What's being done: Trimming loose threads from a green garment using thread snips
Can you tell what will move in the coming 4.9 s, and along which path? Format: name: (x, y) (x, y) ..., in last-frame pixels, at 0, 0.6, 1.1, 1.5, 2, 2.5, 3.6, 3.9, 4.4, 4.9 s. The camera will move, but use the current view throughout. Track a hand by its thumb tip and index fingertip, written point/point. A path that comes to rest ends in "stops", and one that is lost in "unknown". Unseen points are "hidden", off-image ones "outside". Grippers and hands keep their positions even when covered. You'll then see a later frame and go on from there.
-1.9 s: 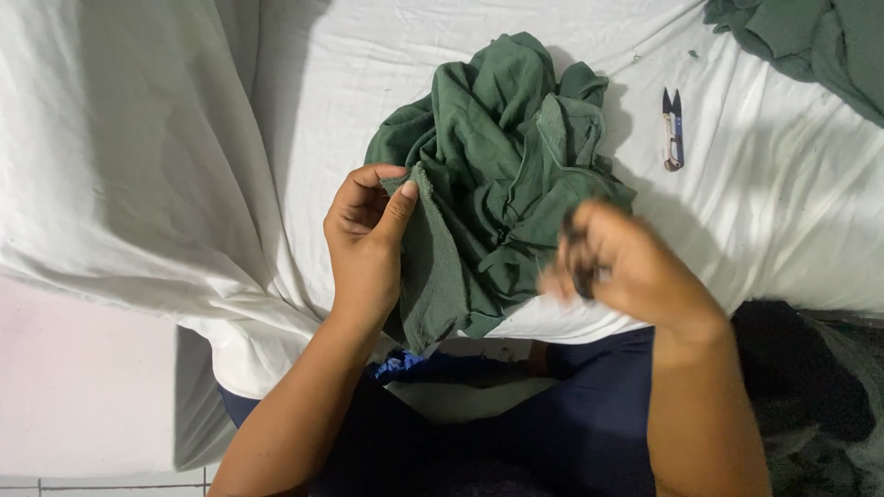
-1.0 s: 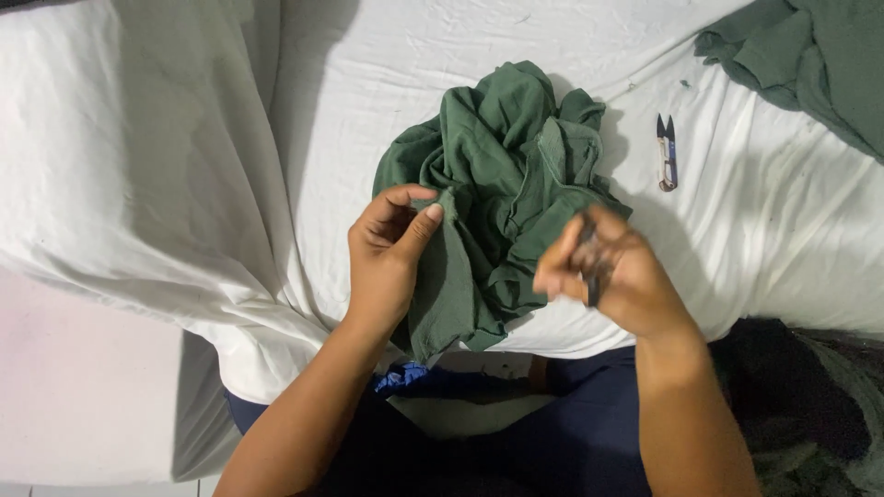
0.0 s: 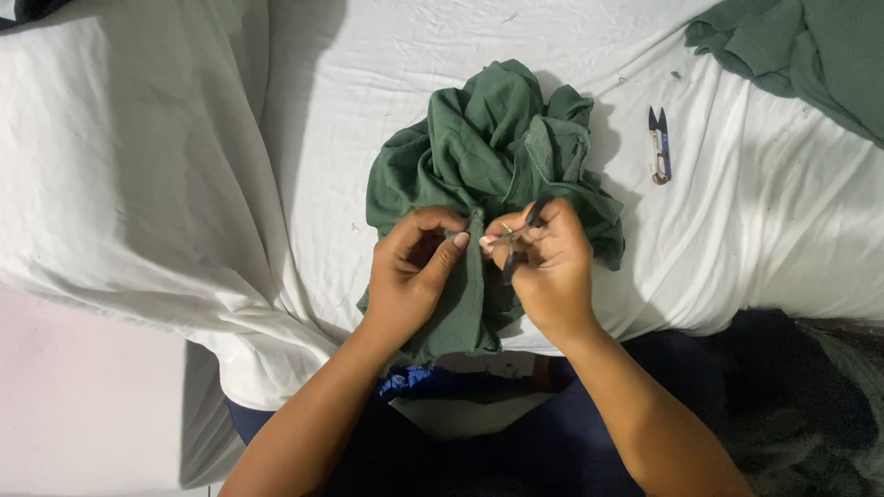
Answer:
crumpled green garment: (490, 197) (488, 199) (482, 200) (474, 196) (473, 196) (470, 197) (478, 198) (476, 199) (484, 196) (486, 197)
black-handled scissors: (518, 237) (526, 257) (559, 228) (523, 236) (505, 235) (504, 237) (518, 221) (528, 218) (539, 225) (540, 232)
left hand: (465, 232)/(462, 221) (475, 251)/(460, 234) (464, 242)/(463, 233) (454, 233)/(446, 225) (445, 230)/(439, 221) (446, 229)/(439, 220) (448, 232)/(453, 231) (444, 231)/(450, 231) (464, 248)/(481, 219) (476, 253)/(481, 217)
right hand: (487, 236)/(519, 224) (483, 250)/(530, 231) (516, 228)/(559, 213) (519, 274)/(541, 209) (525, 265)/(544, 230) (518, 254)/(544, 238) (498, 242)/(529, 227) (506, 239)/(533, 234) (497, 241)/(525, 222) (494, 254)/(525, 229)

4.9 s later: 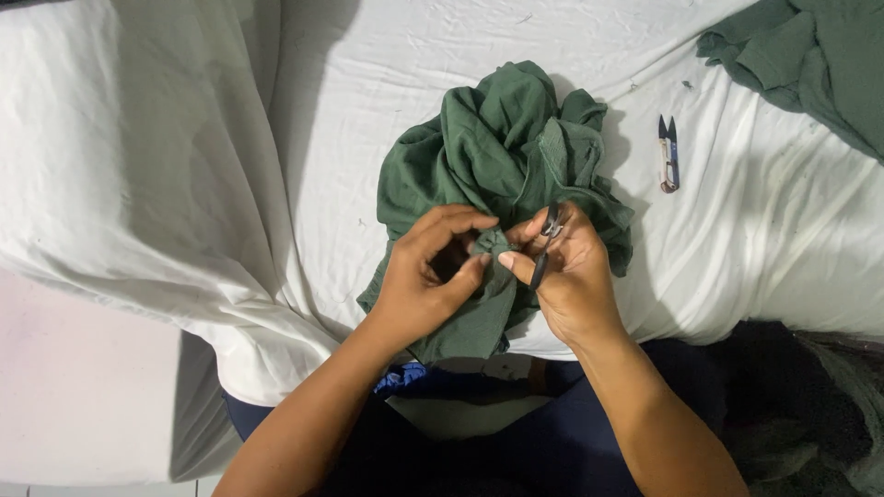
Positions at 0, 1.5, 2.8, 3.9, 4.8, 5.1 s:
black-handled scissors: (550, 235) (543, 246) (556, 236) (536, 253) (531, 250) (527, 251)
left hand: (487, 253)/(494, 217) (495, 253)/(487, 229) (473, 244)/(454, 238) (473, 242)/(457, 231) (473, 245)/(461, 238) (473, 245)/(462, 239)
right hand: (502, 254)/(534, 231) (509, 254)/(541, 233) (534, 261)/(576, 240) (556, 275)/(572, 262) (554, 286)/(567, 257) (549, 283)/(565, 260)

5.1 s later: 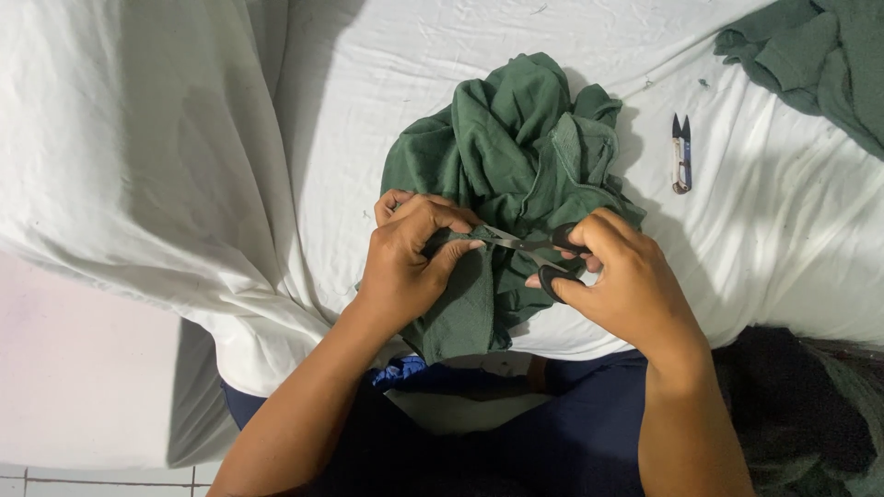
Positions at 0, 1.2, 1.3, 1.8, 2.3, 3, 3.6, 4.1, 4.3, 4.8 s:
crumpled green garment: (500, 196) (498, 197) (497, 197) (501, 196) (501, 194) (500, 195) (500, 197) (515, 196) (519, 195) (525, 200)
black-handled scissors: (535, 248) (557, 244) (549, 248) (538, 258) (543, 255) (560, 242) (561, 227) (548, 218) (573, 210) (572, 226)
left hand: (481, 241)/(470, 235) (480, 240)/(469, 237) (480, 238)/(468, 237) (481, 237)/(476, 243) (479, 234)/(476, 244) (480, 238)/(472, 240) (481, 239)/(470, 218) (501, 235)/(482, 214) (491, 235)/(477, 220) (497, 237)/(499, 231)
right hand: (555, 281)/(574, 258) (563, 271)/(585, 257) (562, 277)/(582, 258) (558, 285)/(582, 260) (565, 273)/(585, 254) (575, 261)/(594, 250) (542, 250)/(573, 228) (513, 222)/(550, 206) (527, 222)/(563, 204) (534, 237)/(568, 219)

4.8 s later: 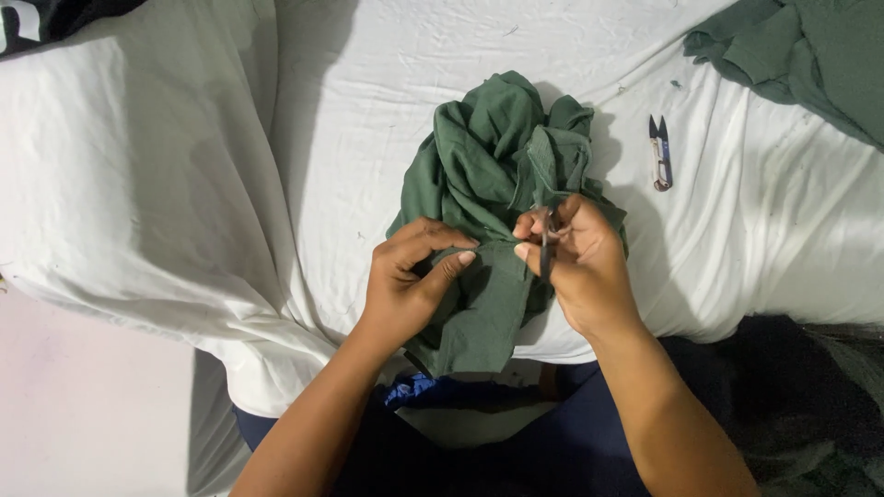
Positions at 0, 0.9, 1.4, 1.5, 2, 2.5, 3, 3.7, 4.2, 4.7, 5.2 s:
black-handled scissors: (547, 235) (585, 211) (545, 235) (533, 242) (530, 249) (511, 247) (543, 239) (522, 264) (524, 267) (524, 268) (531, 261)
left hand: (472, 251)/(474, 245) (452, 233)/(430, 231) (493, 250)/(479, 221) (491, 249)/(480, 223) (486, 254)/(479, 233) (489, 257)/(485, 245) (484, 252)/(485, 244) (455, 242)/(462, 236) (462, 250)/(469, 245) stops
right hand: (512, 247)/(542, 228) (551, 213)/(590, 207) (509, 240)/(545, 229) (498, 247)/(532, 232) (499, 250)/(526, 238) (504, 251)/(524, 237) (513, 238)/(540, 229) (528, 297)/(552, 282) (528, 301)/(557, 287) (533, 299)/(564, 290) (534, 288)/(558, 284)

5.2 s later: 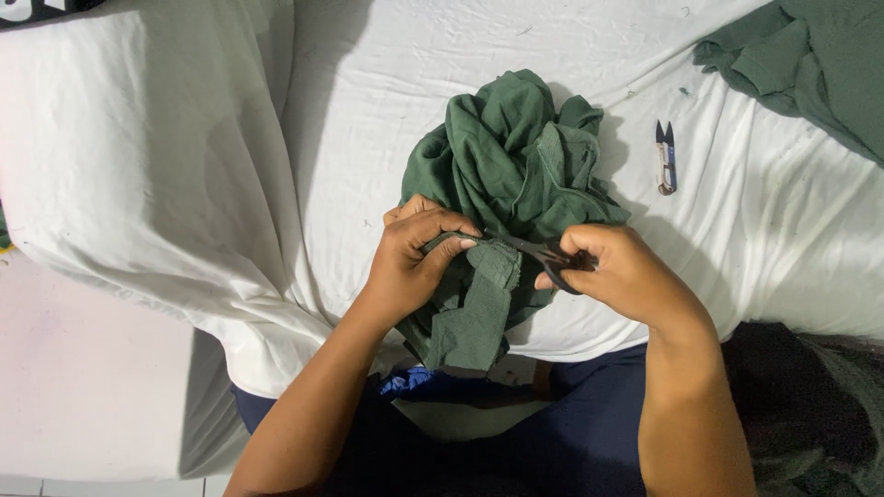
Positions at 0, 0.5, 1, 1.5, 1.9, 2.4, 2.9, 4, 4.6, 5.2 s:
black-handled scissors: (539, 254) (506, 243) (548, 223) (524, 239) (576, 236) (585, 209) (547, 235) (614, 206) (558, 232) (676, 225)
left hand: (472, 237)/(478, 230) (488, 251)/(478, 234) (457, 230)/(451, 240) (446, 232)/(441, 262) (432, 228)/(436, 248) (466, 246)/(456, 251) (473, 246)/(469, 246) (457, 241)/(474, 219) (467, 225)/(484, 232) (463, 228)/(477, 240)
right hand: (541, 280)/(565, 278) (490, 265)/(511, 230) (526, 232)/(558, 220) (502, 252)/(537, 224) (547, 223)/(590, 220) (557, 212)/(593, 203) (512, 238)/(545, 221) (571, 204)/(620, 193) (521, 225)/(557, 219) (639, 196)/(679, 212)

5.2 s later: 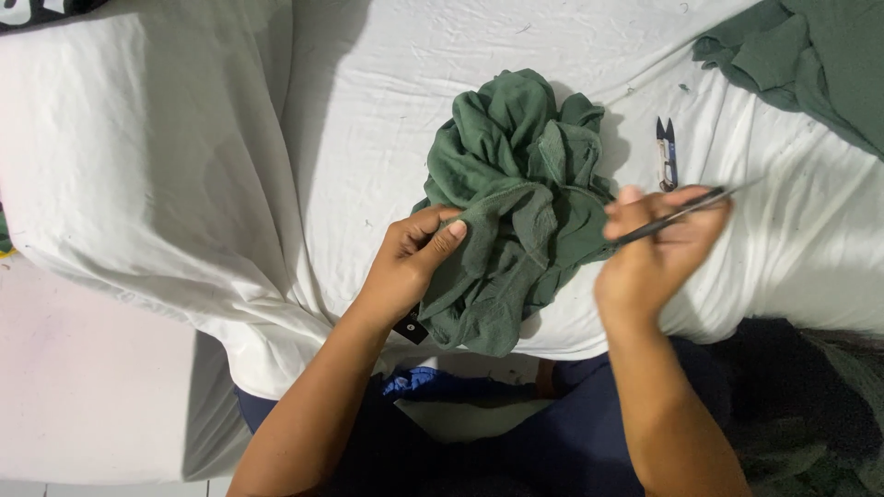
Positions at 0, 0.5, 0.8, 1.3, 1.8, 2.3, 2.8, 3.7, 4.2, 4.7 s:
black-handled scissors: (673, 217) (558, 215) (588, 234) (591, 217) (643, 203) (552, 227) (563, 244) (583, 196) (596, 217) (614, 203)
left hand: (461, 223)/(474, 235) (474, 250)/(470, 225) (404, 208)/(402, 213) (431, 228)/(448, 208) (459, 241)/(460, 240) (460, 242)/(454, 244) (455, 247)/(445, 245) (452, 248)/(444, 246) (447, 245)/(433, 237) (450, 245)/(434, 236)
right hand: (635, 189)/(675, 204) (544, 219)/(566, 199) (545, 216)/(593, 215) (532, 207)/(571, 200) (616, 174)/(654, 184) (516, 216)/(550, 213) (515, 215)/(569, 208) (539, 178)/(581, 174) (539, 207)/(589, 196) (557, 195)/(602, 190)

